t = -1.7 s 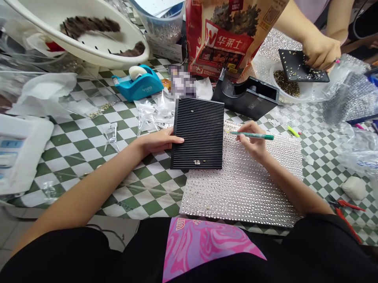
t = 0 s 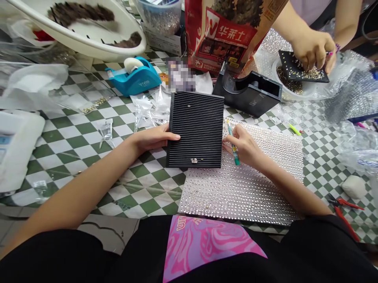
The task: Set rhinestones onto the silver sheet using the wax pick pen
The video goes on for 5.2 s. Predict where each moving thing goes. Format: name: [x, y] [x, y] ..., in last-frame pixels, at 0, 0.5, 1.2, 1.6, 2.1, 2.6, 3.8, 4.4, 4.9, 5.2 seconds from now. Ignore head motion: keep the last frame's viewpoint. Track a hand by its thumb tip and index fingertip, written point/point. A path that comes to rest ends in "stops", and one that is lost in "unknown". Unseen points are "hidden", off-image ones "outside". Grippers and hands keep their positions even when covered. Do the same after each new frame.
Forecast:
black grooved rhinestone tray: [196, 130] [196, 131] [207, 148] [207, 149] [205, 152] [205, 152] [200, 139] [202, 138] [205, 135] [205, 135]
green wax pick pen: [233, 144] [233, 145] [224, 128] [239, 128] [234, 126] [233, 125] [261, 134] [263, 134] [243, 170] [240, 171]
left hand: [183, 141]/[190, 131] [184, 141]/[193, 131] [196, 153]/[205, 141] [195, 155]/[204, 144] [193, 156]/[206, 144] [194, 155]/[207, 144] [187, 146]/[197, 136] [190, 145]/[198, 136] [193, 143]/[200, 133] [193, 142]/[199, 133]
right hand: [225, 143]/[225, 146] [226, 142]/[224, 145] [211, 128]/[209, 128] [219, 118]/[211, 120] [220, 128]/[220, 127] [219, 126]/[220, 126] [249, 131]/[249, 134] [252, 128]/[252, 131] [227, 168]/[223, 169] [224, 168]/[222, 169]

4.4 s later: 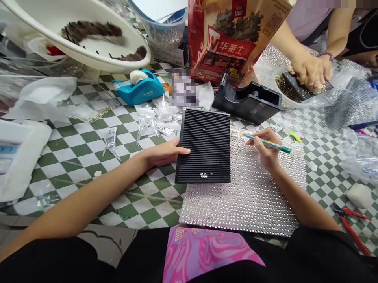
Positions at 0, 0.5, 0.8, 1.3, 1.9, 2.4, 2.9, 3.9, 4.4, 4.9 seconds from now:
green wax pick pen: [265, 142] [245, 180] [242, 180] [243, 178] [244, 175] [245, 178] [242, 177] [244, 178] [270, 150] [263, 149]
right hand: [253, 137]/[253, 139] [229, 177]/[225, 178] [227, 177]/[224, 178] [228, 175]/[225, 177] [229, 172]/[226, 173] [231, 174]/[227, 177] [225, 172]/[225, 174] [230, 172]/[227, 176] [257, 142]/[254, 144] [251, 144]/[247, 145]

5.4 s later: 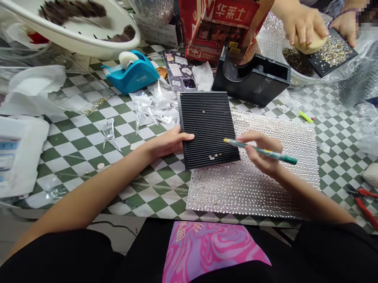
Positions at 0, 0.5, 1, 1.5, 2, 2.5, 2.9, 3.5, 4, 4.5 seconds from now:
green wax pick pen: [260, 151] [251, 162] [249, 164] [259, 159] [250, 161] [252, 159] [251, 159] [252, 159] [258, 154] [275, 128]
right hand: [245, 145]/[238, 143] [235, 159]/[226, 161] [233, 161]/[224, 162] [243, 155]/[233, 155] [236, 157]/[226, 159] [237, 156]/[230, 161] [236, 156]/[230, 160] [238, 156]/[231, 160] [243, 151]/[234, 154] [261, 121]/[256, 122]

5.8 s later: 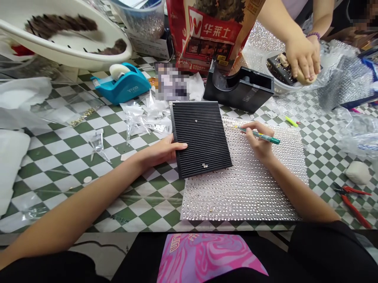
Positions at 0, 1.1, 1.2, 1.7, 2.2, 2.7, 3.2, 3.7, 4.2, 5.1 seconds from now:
green wax pick pen: [258, 134] [237, 138] [232, 138] [248, 144] [248, 138] [245, 137] [246, 134] [249, 131] [250, 131] [262, 124]
right hand: [247, 129]/[241, 131] [226, 133]/[223, 136] [221, 134]/[218, 137] [229, 132]/[220, 127] [228, 137]/[227, 138] [226, 135]/[225, 136] [227, 132]/[227, 134] [230, 129]/[231, 131] [231, 127]/[232, 132] [242, 121]/[242, 124]

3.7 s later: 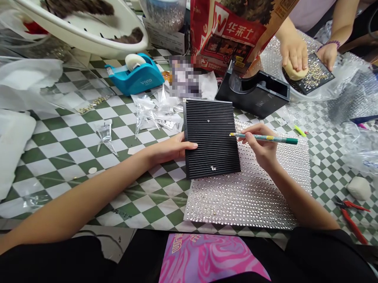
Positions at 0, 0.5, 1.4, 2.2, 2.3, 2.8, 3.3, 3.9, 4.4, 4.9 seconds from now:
green wax pick pen: [263, 138] [264, 137] [277, 132] [255, 151] [255, 152] [256, 142] [334, 80] [296, 143] [251, 181] [251, 176]
right hand: [244, 133]/[243, 136] [245, 132]/[244, 136] [257, 127]/[256, 130] [244, 147]/[241, 146] [244, 146]/[241, 148] [242, 136]/[240, 137] [342, 61]/[336, 66] [272, 134]/[259, 127] [230, 175]/[225, 173] [229, 172]/[225, 171]

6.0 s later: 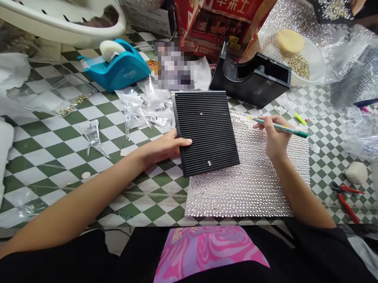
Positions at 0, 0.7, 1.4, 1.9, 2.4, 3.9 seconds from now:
green wax pick pen: [279, 127] [274, 127] [255, 176] [244, 183] [266, 164] [254, 150]
right hand: [264, 116]/[259, 121] [260, 118]/[254, 125] [235, 169]/[229, 165] [225, 175]/[218, 174] [245, 156]/[241, 152] [236, 137]/[234, 140]

